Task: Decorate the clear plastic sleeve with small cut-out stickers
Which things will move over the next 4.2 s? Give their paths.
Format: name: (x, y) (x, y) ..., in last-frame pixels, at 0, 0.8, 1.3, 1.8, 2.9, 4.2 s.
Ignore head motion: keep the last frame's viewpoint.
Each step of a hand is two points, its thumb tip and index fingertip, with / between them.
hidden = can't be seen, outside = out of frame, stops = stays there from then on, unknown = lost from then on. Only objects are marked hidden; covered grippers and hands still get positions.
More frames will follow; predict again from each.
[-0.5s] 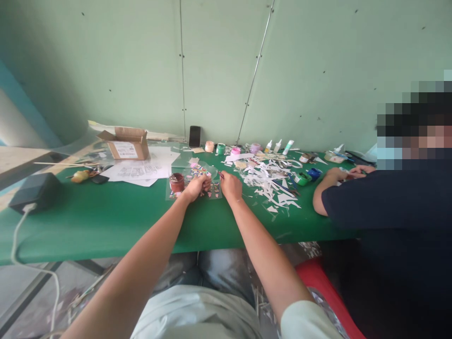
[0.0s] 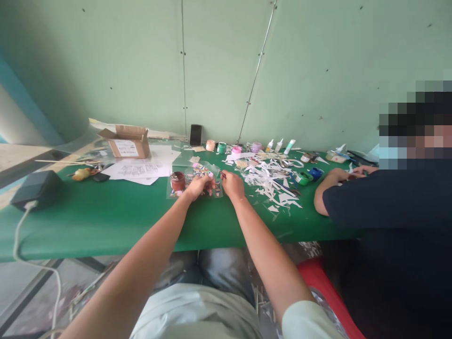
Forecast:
printed pink paper cut-out: (203, 170) (204, 171) (204, 171) (204, 171) hidden (211, 177)
right hand: (223, 176)/(219, 177) (221, 176)/(218, 176) (221, 177)/(218, 178) (215, 182)/(218, 179) (216, 184)/(218, 179) (222, 177)/(219, 178)

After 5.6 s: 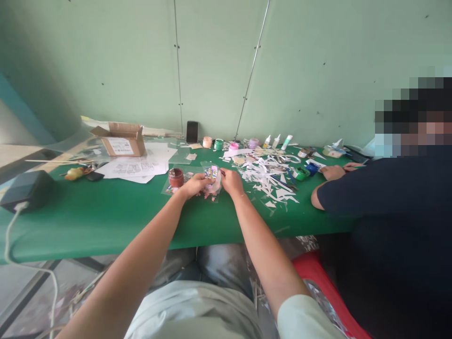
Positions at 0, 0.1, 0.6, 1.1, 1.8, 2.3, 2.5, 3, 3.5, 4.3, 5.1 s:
printed pink paper cut-out: (212, 180) (211, 180) (211, 180) (211, 183) (212, 185) (211, 184) (209, 183) (209, 183) (209, 182) (204, 174) (203, 172)
thin red-handled craft knife: (222, 173) (221, 173) (220, 175) (219, 177) (218, 177) (218, 177) (218, 177) (218, 177) (218, 178) (226, 169) (212, 199)
left hand: (216, 178)/(217, 182) (215, 177)/(215, 181) (214, 178)/(215, 181) (215, 181)/(215, 187) (216, 181)/(213, 189) (214, 176)/(215, 181) (215, 178)/(216, 182) (214, 178)/(216, 181) (215, 181)/(217, 184) (207, 166)/(211, 169) (202, 162)/(204, 163)
right hand: (219, 173)/(217, 176) (217, 174)/(216, 177) (213, 179)/(215, 175) (209, 180)/(212, 179) (211, 179)/(210, 185) (214, 178)/(211, 182) (215, 178)/(212, 185) (208, 180)/(210, 179) (214, 179)/(211, 184) (223, 170)/(218, 170) (202, 201)/(207, 200)

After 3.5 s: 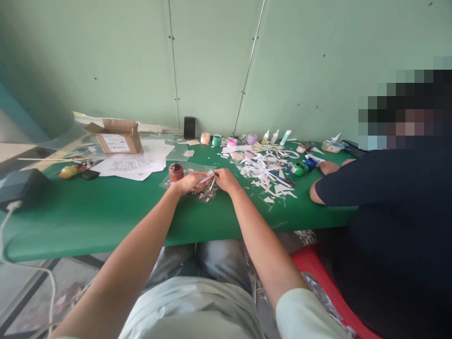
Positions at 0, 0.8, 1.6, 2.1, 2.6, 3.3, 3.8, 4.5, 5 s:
printed pink paper cut-out: (207, 179) (202, 170) (201, 168) (202, 167) (205, 170) (215, 179) (214, 177) (202, 165) (198, 164)
thin red-handled craft knife: (215, 174) (224, 165) (210, 195) (261, 175) (232, 175) (235, 174) (246, 171) (268, 175) (244, 176)
left hand: (213, 177)/(215, 180) (205, 163)/(208, 165) (199, 158)/(201, 159) (205, 163)/(203, 160) (214, 173)/(208, 165) (218, 178)/(216, 182) (217, 176)/(215, 180) (209, 164)/(204, 166) (199, 157)/(201, 158)
right hand: (211, 175)/(209, 181) (221, 166)/(216, 167) (200, 198)/(205, 197) (253, 168)/(248, 167) (225, 172)/(225, 171) (224, 172)/(224, 174) (240, 168)/(234, 170) (261, 168)/(256, 167) (240, 173)/(236, 171)

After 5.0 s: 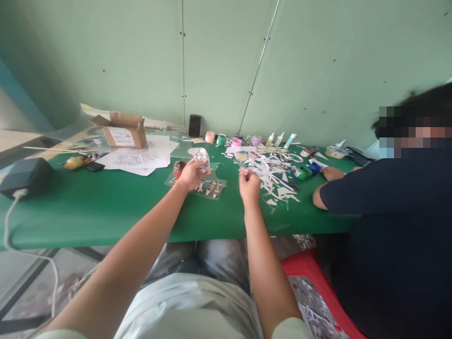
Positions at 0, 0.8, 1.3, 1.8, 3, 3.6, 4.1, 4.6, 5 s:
printed pink paper cut-out: (202, 162) (201, 162) (203, 164) (205, 165) (204, 183) stops
thin red-handled craft knife: (248, 176) (227, 181) (244, 173) (244, 175) (232, 175) (231, 177) stops
right hand: (244, 174)/(240, 171) (223, 185)/(224, 187) (247, 178)/(243, 171) (243, 176)/(238, 173) (229, 183)/(233, 181) (234, 181)/(231, 182) stops

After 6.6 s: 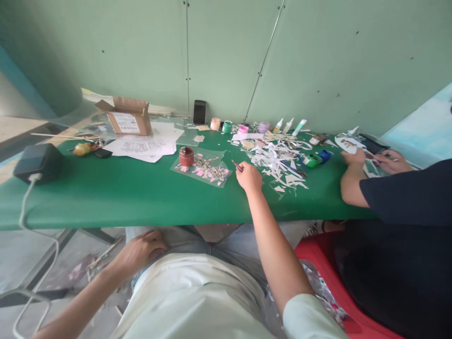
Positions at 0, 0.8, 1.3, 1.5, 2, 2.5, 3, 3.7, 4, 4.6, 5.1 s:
printed pink paper cut-out: (210, 169) (210, 169) (210, 169) (210, 169) (210, 169) (210, 169) (210, 169) (216, 171) (222, 167) (218, 167) (217, 170)
thin red-handled craft knife: (237, 166) (236, 166) (236, 166) (236, 166) (237, 167) (236, 166) (233, 166) (229, 168) (238, 156) (229, 160) (227, 164)
left hand: (159, 245)/(166, 253) (178, 236)/(186, 237) (172, 237)/(178, 247) (173, 239)/(184, 237) (167, 223)/(170, 223) unknown
right hand: (238, 170)/(236, 171) (238, 170)/(235, 171) (238, 170)/(235, 171) (238, 170)/(235, 171) (238, 170)/(235, 171) (237, 170)/(235, 171) (230, 168)/(230, 170) (225, 170)/(223, 168) (230, 152)/(227, 159) (221, 162)/(224, 158) (219, 167)/(222, 162)

